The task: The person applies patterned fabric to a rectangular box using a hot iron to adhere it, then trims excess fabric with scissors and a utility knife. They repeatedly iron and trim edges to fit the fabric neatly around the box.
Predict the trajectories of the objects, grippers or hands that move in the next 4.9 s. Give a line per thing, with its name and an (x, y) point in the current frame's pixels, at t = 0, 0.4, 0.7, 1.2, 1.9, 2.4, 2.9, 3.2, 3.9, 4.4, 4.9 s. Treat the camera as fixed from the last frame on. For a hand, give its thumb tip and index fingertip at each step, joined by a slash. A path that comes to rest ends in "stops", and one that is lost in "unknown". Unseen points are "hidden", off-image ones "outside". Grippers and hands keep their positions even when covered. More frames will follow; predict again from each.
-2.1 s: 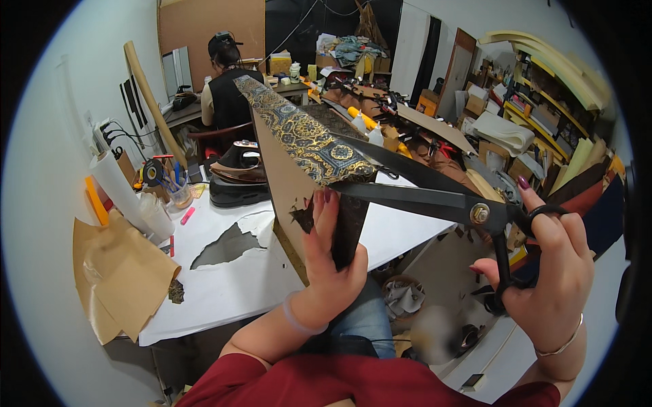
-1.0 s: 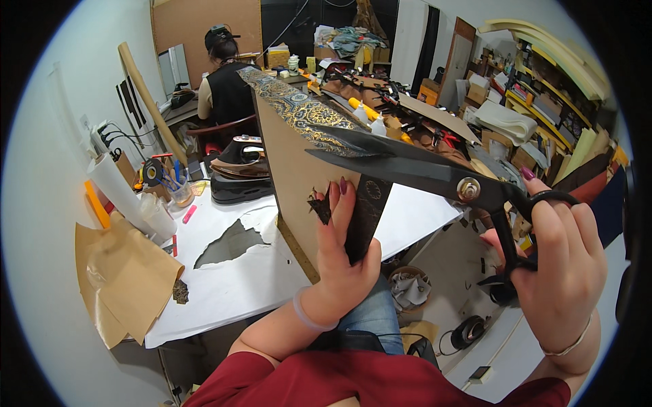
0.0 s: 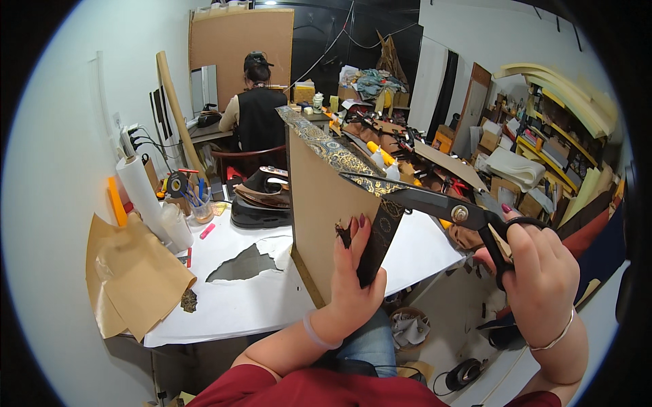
patterned fabric-covered box panel: (328, 203) (325, 205) (331, 203) (331, 200) (334, 202) (337, 199) (341, 198) (341, 200) (346, 204) (340, 198) (341, 196)
large black tailor's scissors: (453, 212) (451, 222) (410, 301) (367, 322) (401, 316) (369, 339) (398, 311) (440, 309) (437, 245) (437, 250) (436, 251)
bunch of patterned fabric offcuts: (343, 235) (347, 234) (347, 233) (344, 233) (344, 231) (343, 231) (342, 265) (332, 261) (301, 270) (294, 266) (293, 268)
left hand: (374, 265)/(341, 232) (380, 264)/(346, 232) (378, 265)/(362, 227) (370, 263)/(338, 225) (367, 266)/(355, 218) (366, 265)/(348, 221) (361, 267)/(356, 219) (358, 268)/(351, 219) (345, 294)/(347, 246) (340, 296)/(334, 248) (337, 295)/(306, 241)
right hand: (511, 251)/(514, 227) (508, 257)/(512, 237) (442, 349)/(458, 319) (429, 344)/(409, 356) (437, 378)/(427, 342) (437, 355)/(402, 362) (436, 363)/(422, 334) (457, 369)/(450, 321) (444, 284)/(486, 233) (441, 286)/(481, 234) (437, 294)/(472, 243)

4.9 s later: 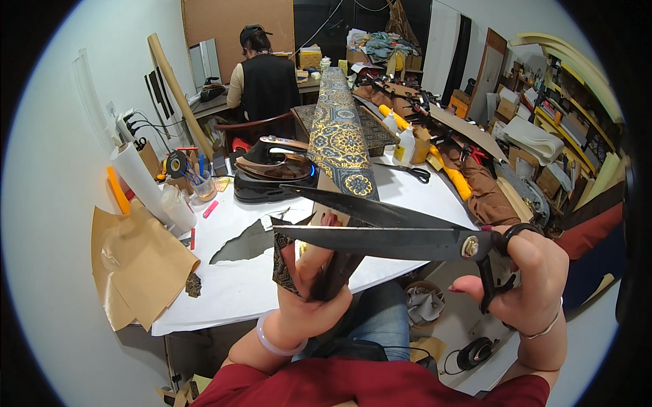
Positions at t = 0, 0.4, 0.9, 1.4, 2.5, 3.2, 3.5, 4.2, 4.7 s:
patterned fabric-covered box panel: (341, 171) (351, 178) (374, 203) (366, 182) (368, 174) (403, 177) (391, 171) (398, 177) (398, 177)
large black tailor's scissors: (458, 243) (482, 221) (519, 180) (532, 122) (436, 103) (525, 248) (517, 232) (531, 222) (526, 223)
bunch of patterned fabric offcuts: (285, 259) (306, 249) (275, 159) hidden (285, 251) (354, 256) (338, 256) (347, 263) (343, 262)
left hand: (340, 286)/(296, 231) (360, 280)/(354, 225) (328, 175)/(287, 145) (282, 183)/(282, 162) (338, 273)/(279, 230) (386, 269)/(367, 225) (379, 269)/(350, 232) (386, 271)/(348, 235) (384, 276)/(351, 238)
right hand: (456, 294)/(503, 238) (435, 289)/(484, 246) (449, 217)/(476, 215) (505, 153)/(505, 139) (425, 119)/(428, 124) (511, 282)/(563, 242) (504, 264)/(555, 223) (515, 266)/(558, 215) (509, 270)/(554, 214)

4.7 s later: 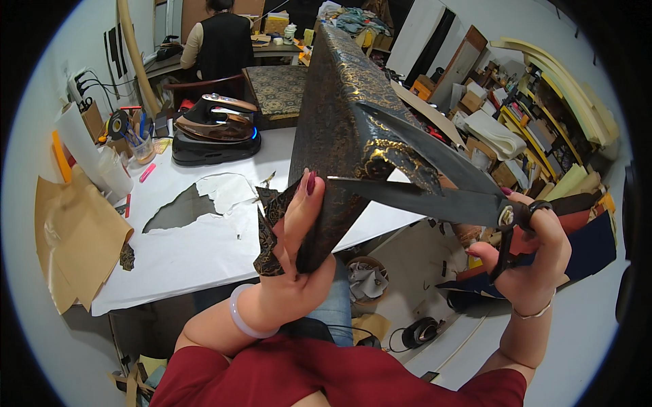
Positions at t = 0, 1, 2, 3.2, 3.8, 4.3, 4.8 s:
patterned fabric-covered box panel: (341, 137) (345, 139) (349, 140) (330, 139) (330, 134) (333, 127) (337, 125)
large black tailor's scissors: (491, 210) (501, 210) (424, 299) (407, 286) (433, 299) (483, 211) (492, 215)
bunch of patterned fabric offcuts: (269, 234) (270, 236) (281, 232) (284, 240) (272, 236) (277, 239) (281, 239)
left hand: (319, 252)/(275, 205) (316, 248)/(262, 204) (327, 247)/(320, 187) (316, 241)/(303, 179) (312, 240)/(293, 185) (318, 245)/(305, 192) (317, 243)/(306, 188)
right hand: (466, 259)/(526, 204) (484, 256)/(536, 217) (451, 347)/(476, 302) (422, 354)/(449, 306) (430, 354)/(462, 292) (473, 277)/(531, 220) (488, 273)/(544, 225)

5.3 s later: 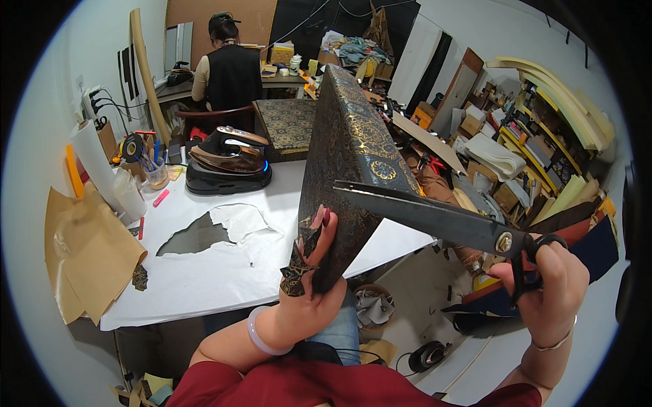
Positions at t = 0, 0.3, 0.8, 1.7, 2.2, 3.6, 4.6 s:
patterned fabric-covered box panel: (346, 163) (352, 165) (377, 174) (377, 170) (371, 165) (372, 162) (377, 171)
large black tailor's scissors: (487, 236) (516, 216) (488, 275) (498, 256) (496, 248) (487, 254) (409, 288)
bunch of patterned fabric offcuts: (297, 265) (300, 264) (376, 251) (402, 240) (398, 238) (401, 236) (371, 234)
left hand: (328, 266)/(319, 225) (335, 272)/(333, 222) (389, 258)/(394, 214) (411, 239)/(422, 204) (406, 236)/(410, 200) (407, 234)/(411, 196) (388, 242)/(407, 204)
right hand: (490, 284)/(534, 244) (486, 285)/(530, 251) (498, 337)/(485, 308) (496, 300)/(493, 302) (491, 290)/(494, 299) (474, 296)/(485, 295) (410, 345)/(442, 318)

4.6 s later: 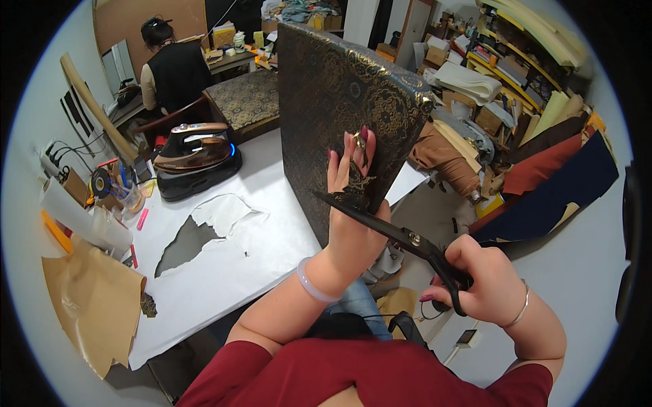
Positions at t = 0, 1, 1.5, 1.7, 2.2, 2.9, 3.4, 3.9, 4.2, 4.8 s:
patterned fabric-covered box panel: (341, 122) (336, 111) (326, 109) (328, 104) (334, 100) (332, 111) (257, 143) (245, 133) (279, 130) (306, 153)
large black tailor's scissors: (411, 240) (409, 285) (443, 154) (443, 143) (447, 144) (467, 135) (366, 182) (356, 171) (348, 181) (348, 181)
bunch of patterned fabric offcuts: (354, 191) (305, 195) (279, 198) (282, 201) (289, 201) (284, 199) (238, 214) (233, 226) (219, 230) (180, 260)
left hand: (375, 195)/(384, 149) (342, 203)/(330, 143) (327, 217)/(305, 163) (328, 216)/(312, 160) (332, 214)/(318, 158) (326, 214)/(314, 156) (289, 217)/(243, 182) (265, 224)/(233, 176) (280, 241)/(245, 180) (180, 261)/(183, 251)
right hand: (426, 303)/(454, 266) (436, 338)/(441, 289) (456, 208)/(498, 157) (455, 202)/(498, 145) (458, 205)/(498, 150) (462, 197)/(506, 147) (368, 197)/(381, 193) (361, 193)/(368, 187) (307, 215)/(317, 168) (287, 242)/(301, 208)

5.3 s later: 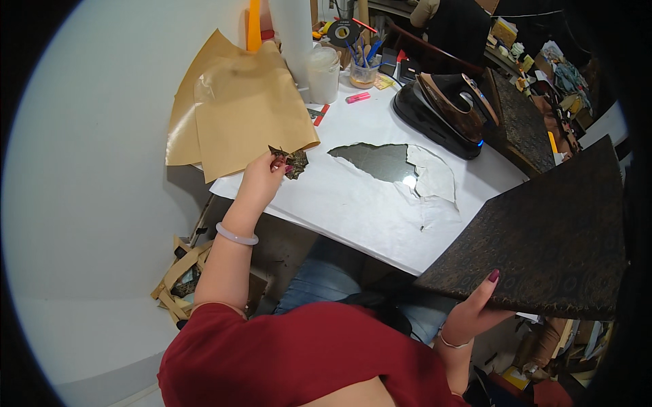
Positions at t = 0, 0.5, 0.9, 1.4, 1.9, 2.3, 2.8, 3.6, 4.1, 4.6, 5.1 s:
patterned fabric-covered box panel: (540, 239) (540, 243) (544, 244) (541, 245) (552, 246) (554, 248) (556, 222) (593, 247) (593, 247) (603, 261) (591, 285)
pink lighter: (358, 98) (358, 98) (358, 98) (358, 98) (358, 98) (405, 90) (596, 109) hidden hidden hidden (579, 370)
bunch of patterned fabric offcuts: (283, 158) (281, 137) (279, 134) (285, 135) (358, 106) (372, 94) (555, 26) hidden hidden (573, 265) (554, 290)
left hand: (283, 168)/(280, 161) (288, 162)/(280, 146) (289, 164)/(273, 146) (285, 145)/(299, 129) (352, 117)/(350, 113) (362, 103)/(362, 102) unknown
right hand: (490, 277)/(519, 270) (491, 280)/(522, 274) (492, 281)/(523, 277) (491, 281)/(523, 276) (488, 281)/(519, 275) (483, 284)/(490, 273) (463, 272)/(513, 255) unknown

